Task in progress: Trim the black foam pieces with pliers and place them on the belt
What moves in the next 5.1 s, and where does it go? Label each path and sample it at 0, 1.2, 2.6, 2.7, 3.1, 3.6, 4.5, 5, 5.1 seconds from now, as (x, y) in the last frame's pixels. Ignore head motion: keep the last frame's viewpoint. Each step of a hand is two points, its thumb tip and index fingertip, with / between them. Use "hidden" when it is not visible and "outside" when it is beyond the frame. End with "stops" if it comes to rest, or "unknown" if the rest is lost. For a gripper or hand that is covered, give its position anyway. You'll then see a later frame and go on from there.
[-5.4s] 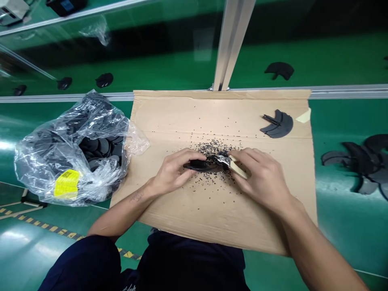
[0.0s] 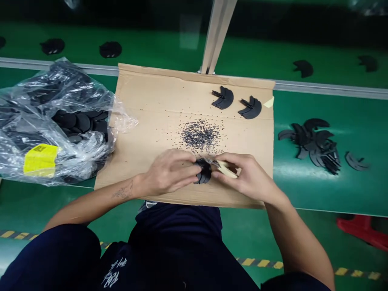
cream-handled cutting pliers: (223, 168) (254, 172) (247, 177) (246, 176) (249, 176) (245, 176) (241, 182) stops
black curved foam piece: (203, 171) (207, 182) (221, 178) (222, 177) (222, 176) (217, 178) (213, 179) (198, 184) (194, 176)
left hand: (199, 176)/(202, 170) (199, 174)/(202, 175) (213, 181)/(218, 183) (214, 181)/(218, 182) (221, 185)/(222, 179) (208, 185)/(207, 185) (210, 191)/(214, 184) (214, 188)/(198, 181) (210, 181)/(193, 174)
right hand: (210, 169)/(211, 165) (304, 131)/(263, 157) (287, 161)/(258, 177) (284, 162)/(254, 177) (265, 161)/(249, 178) (274, 160)/(251, 174) (262, 168)/(243, 182) (260, 167)/(241, 179) (264, 166)/(244, 178)

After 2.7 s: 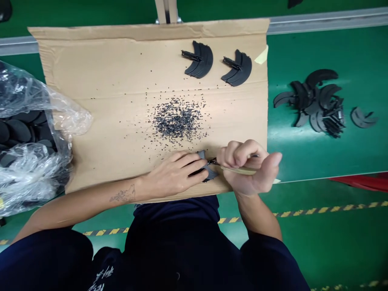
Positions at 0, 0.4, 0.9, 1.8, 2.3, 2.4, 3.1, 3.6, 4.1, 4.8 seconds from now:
cream-handled cutting pliers: (230, 167) (234, 168) (229, 167) (223, 177) (225, 176) (227, 175) (265, 184) (264, 188) (263, 183) hidden
black curved foam piece: (207, 167) (207, 165) (198, 168) (200, 165) (174, 180) (168, 170) (214, 118) (291, 66) (303, 56) (303, 56)
left hand: (199, 172)/(205, 170) (207, 175)/(209, 167) (189, 179)/(191, 177) (198, 181)/(202, 172) (194, 186)/(176, 179) (188, 178)/(168, 172) (246, 123)/(229, 124) (319, 76)/(319, 73) (220, 172)/(218, 170) unknown
right hand: (280, 144)/(242, 166) (252, 146)/(235, 168) (265, 143)/(238, 162) (247, 158)/(227, 175) (246, 155)/(226, 170) (251, 153)/(229, 168) (311, 153)/(285, 168) (299, 158)/(279, 167) (302, 151)/(285, 163) unknown

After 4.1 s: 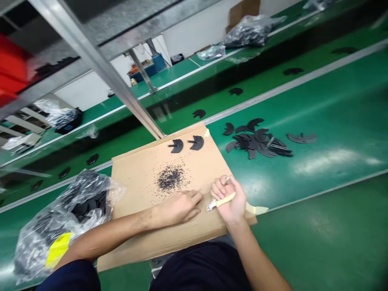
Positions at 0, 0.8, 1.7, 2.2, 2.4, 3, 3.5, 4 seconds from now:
cream-handled cutting pliers: (220, 202) hidden hidden (208, 195) stops
black curved foam piece: hidden hidden (22, 43) (172, 200) (171, 204) (163, 204) (166, 206) (164, 209)
left hand: (199, 206)/(198, 206) outside (16, 36)/(8, 24) (169, 201)/(169, 197) (166, 203)/(164, 195) (167, 205)/(170, 199) (170, 208)/(174, 203) (171, 209)/(176, 204)

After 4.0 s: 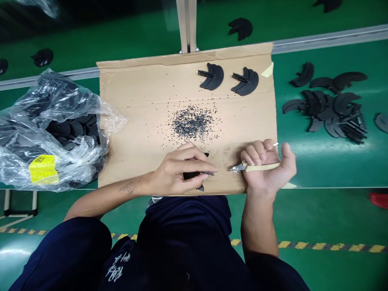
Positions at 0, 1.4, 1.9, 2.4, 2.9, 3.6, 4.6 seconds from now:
cream-handled cutting pliers: (253, 167) (248, 193) (239, 214) (271, 217) (255, 171) (250, 169) (247, 167)
black curved foam piece: (199, 172) (225, 168) (226, 170) (230, 170) (224, 171) (223, 171) (215, 172)
left hand: (209, 174)/(219, 171) (212, 169)/(216, 169) (211, 167)/(217, 168) (219, 167)/(226, 164) (215, 171)/(224, 171) (217, 173)/(223, 171) (212, 177)/(219, 173)
right hand: (286, 137)/(273, 150) (252, 173)/(234, 181) (221, 200)/(215, 180) (255, 208)/(242, 203) (310, 146)/(269, 161) (288, 147)/(256, 165) (302, 144)/(269, 162)

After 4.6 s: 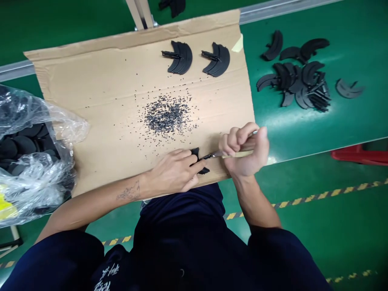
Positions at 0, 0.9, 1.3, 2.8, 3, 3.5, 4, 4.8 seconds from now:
cream-handled cutting pliers: (227, 153) (224, 156) (224, 161) (222, 170) (231, 170) (271, 173) (237, 116) (210, 110)
black curved foam piece: (199, 162) (200, 161) (202, 161) (186, 156) (191, 125) (251, 70) (276, 37) (276, 37)
small black stem: hidden hidden hidden hidden (220, 157) (259, 150) hidden hidden
left hand: (197, 168)/(204, 162) (201, 180)/(198, 159) (205, 174)/(199, 156) (219, 160)/(199, 160) (238, 120)/(212, 129) (311, 59)/(302, 70) unknown
right hand: (277, 120)/(248, 144) (260, 133)/(234, 153) (248, 137)/(228, 156) (221, 160)/(215, 156) (229, 162)/(222, 159) (267, 154)/(260, 154) (217, 97)/(214, 81) (199, 95)/(191, 87)

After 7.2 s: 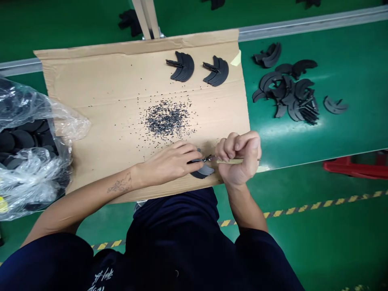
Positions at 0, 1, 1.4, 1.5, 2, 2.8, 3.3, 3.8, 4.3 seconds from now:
cream-handled cutting pliers: (228, 160) (234, 167) (222, 164) (223, 165) (216, 169) (223, 170) (230, 178) (230, 168) (219, 171)
black curved foam piece: (202, 168) (209, 174) (194, 169) (194, 168) (195, 168) (198, 168) (201, 180) (167, 174) (166, 158)
small black stem: hidden hidden hidden hidden hidden hidden hidden (208, 167) (205, 157)
left hand: (193, 163)/(202, 164) (200, 166)/(207, 167) (197, 187)/(196, 170) (199, 189)/(199, 168) (197, 183)/(195, 163) (194, 169)/(187, 169) (197, 187)/(191, 181) (174, 164)/(180, 157) (169, 146)/(180, 139)
right hand: (257, 133)/(239, 149) (236, 150)/(224, 161) (247, 141)/(233, 152) (253, 140)/(237, 153) (231, 152)/(220, 161) (228, 152)/(220, 162) (229, 163)/(219, 168) (264, 140)/(245, 153) (209, 152)/(202, 156)

